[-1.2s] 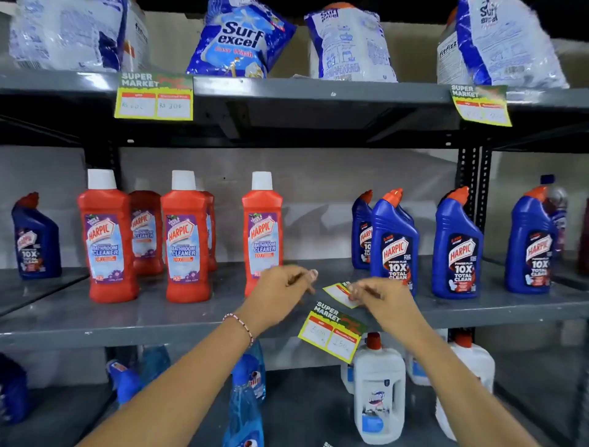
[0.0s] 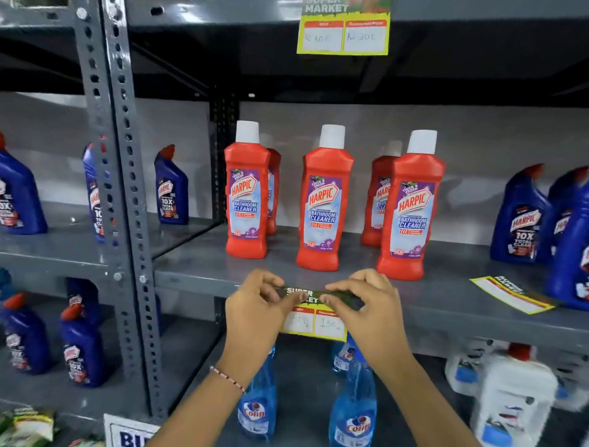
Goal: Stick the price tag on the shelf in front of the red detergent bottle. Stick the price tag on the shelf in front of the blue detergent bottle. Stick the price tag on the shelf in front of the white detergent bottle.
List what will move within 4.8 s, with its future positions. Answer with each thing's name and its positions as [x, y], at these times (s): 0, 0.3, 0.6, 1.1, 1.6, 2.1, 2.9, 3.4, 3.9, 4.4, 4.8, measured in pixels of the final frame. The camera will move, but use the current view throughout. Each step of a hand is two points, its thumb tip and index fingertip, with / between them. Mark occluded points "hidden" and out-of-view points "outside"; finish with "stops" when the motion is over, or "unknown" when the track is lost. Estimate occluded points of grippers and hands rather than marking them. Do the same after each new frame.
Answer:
yellow and green price tag: [315, 315] [330, 317] [315, 314] stops
yellow and green price tag: [512, 294] [512, 294] [515, 293] [508, 285] outside outside outside stops
left hand: [301, 293]/[282, 288] [328, 285]/[338, 274] [446, 283]/[458, 279] [465, 266]/[455, 256] outside outside [531, 421]/[540, 424] outside/[445, 434] outside outside outside
right hand: [324, 298]/[326, 286] [406, 303]/[394, 282] [530, 307]/[544, 298] [544, 298]/[533, 272] outside outside outside outside outside outside outside

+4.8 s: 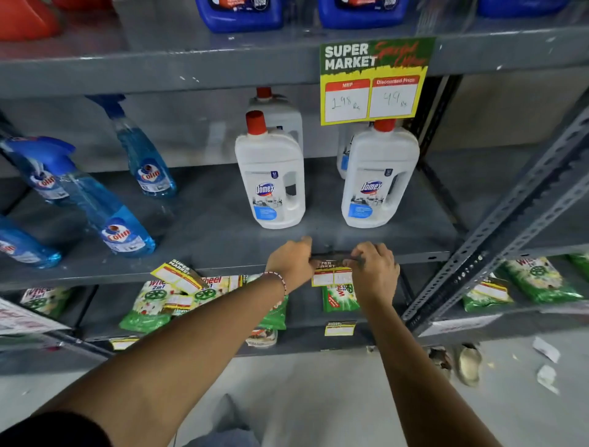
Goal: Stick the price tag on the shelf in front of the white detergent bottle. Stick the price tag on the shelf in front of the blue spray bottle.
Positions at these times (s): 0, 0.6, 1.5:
yellow and green price tag: [179, 276] [183, 280] [47, 301]
left hand: [315, 260]/[306, 256] [174, 270]/[181, 269] [59, 296]/[57, 294]
right hand: [351, 262]/[355, 258] [263, 281]/[257, 275] [65, 288]/[68, 288]

